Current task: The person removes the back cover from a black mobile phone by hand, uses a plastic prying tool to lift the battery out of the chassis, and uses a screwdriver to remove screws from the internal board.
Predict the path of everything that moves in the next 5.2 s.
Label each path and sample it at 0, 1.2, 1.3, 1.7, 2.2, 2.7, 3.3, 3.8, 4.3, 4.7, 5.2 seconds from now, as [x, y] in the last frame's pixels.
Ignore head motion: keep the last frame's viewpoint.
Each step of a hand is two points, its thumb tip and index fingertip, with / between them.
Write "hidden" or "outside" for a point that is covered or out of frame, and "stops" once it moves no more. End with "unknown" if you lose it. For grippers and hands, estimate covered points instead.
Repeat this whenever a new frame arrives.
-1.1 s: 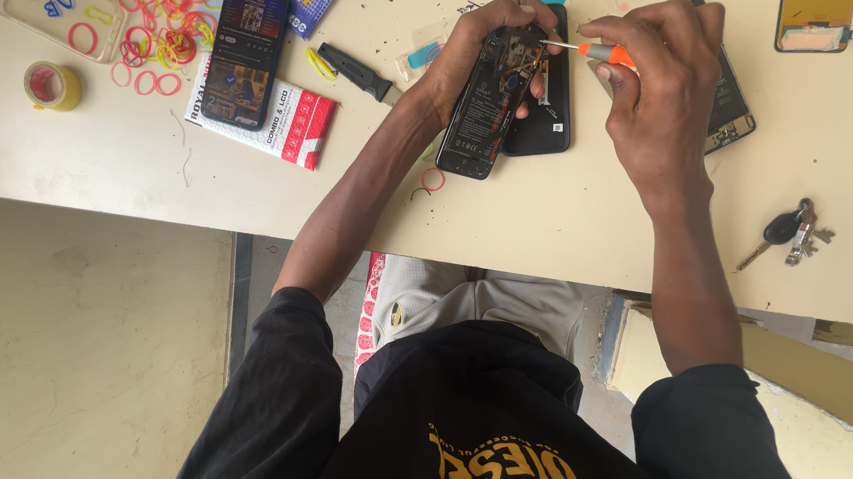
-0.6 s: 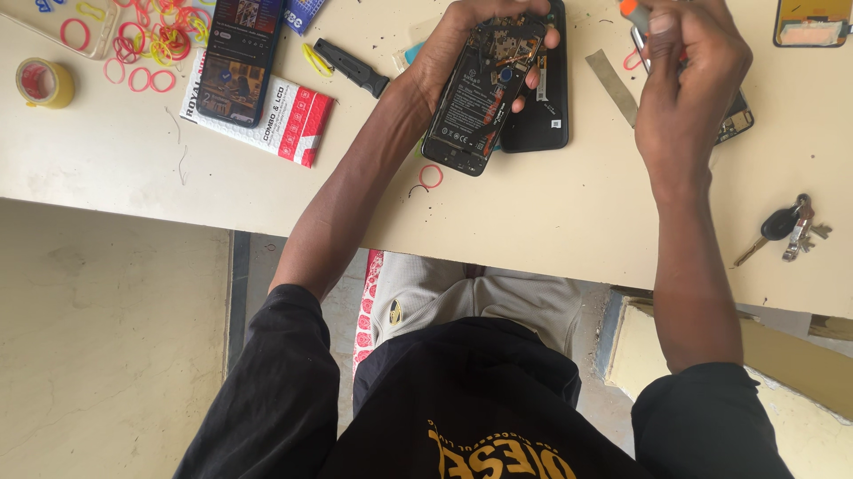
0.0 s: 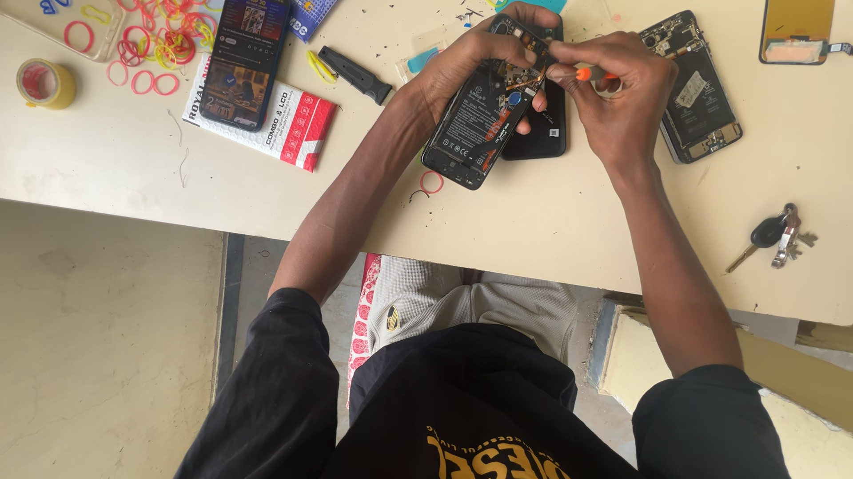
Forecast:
opened black phone with exposed battery: [485, 104] [464, 79] [463, 77] [467, 85] [492, 100] [496, 115] [493, 114] [493, 115] [494, 107] [493, 102] [489, 88]
orange and grey screwdriver: [589, 75] [629, 97] [624, 93] [593, 103] [609, 72] [592, 65] [586, 65] [574, 53] [588, 57] [676, 32] [698, 27]
blue fingerprint sensor with flex cable: [514, 97] [483, 60] [481, 58] [486, 67] [514, 86] [526, 103] [526, 100] [529, 101] [538, 88] [574, 50] [594, 47]
small dark metal bracket: hidden [582, 57] [576, 58] [549, 82] hidden hidden hidden hidden hidden hidden hidden
left hand: [526, 65]/[553, 24] outside/[522, 19] outside/[528, 22] outside/[537, 37] outside/[561, 48] outside/[559, 71] outside/[549, 81] outside/[553, 73] outside/[562, 51] outside/[559, 44] outside/[544, 42]
right hand: [550, 73]/[557, 52] [610, 47]/[608, 53] [606, 50]/[601, 57] [572, 80]/[575, 76] [549, 68]/[567, 49] [530, 68]/[540, 54] [527, 69]/[539, 53] [525, 64]/[544, 60] [541, 56]/[555, 51] [622, 23]/[629, 5] [648, 14]/[650, 23]

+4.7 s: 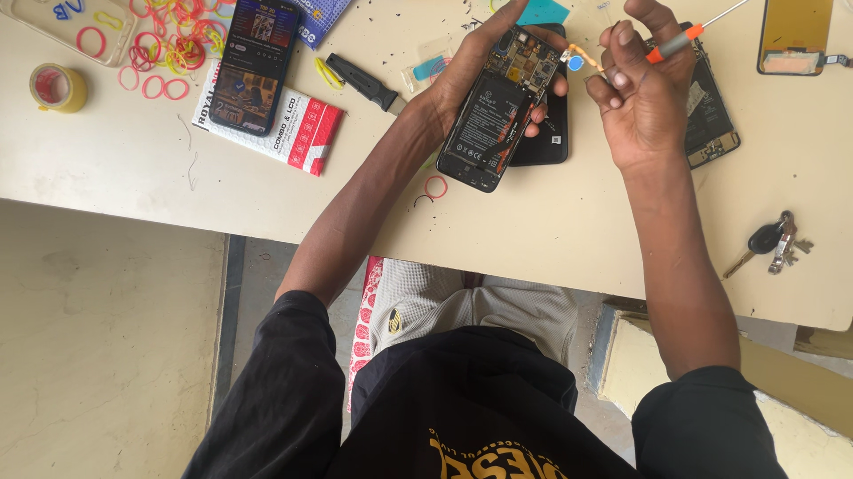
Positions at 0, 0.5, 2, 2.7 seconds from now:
opened black phone with exposed battery: [497, 109] [493, 95] [519, 93] [534, 87]
orange and grey screwdriver: [677, 43] [699, 39] [606, 60] [630, 52]
blue fingerprint sensor with flex cable: [577, 59] [597, 56] hidden hidden
left hand: outside/[563, 53] outside/[548, 51] outside/[564, 28] [554, 59]/[563, 27]
right hand: [625, 33]/[632, 16] [650, 25]/[651, 34] [550, 81]/[574, 26] [562, 76]/[595, 40]

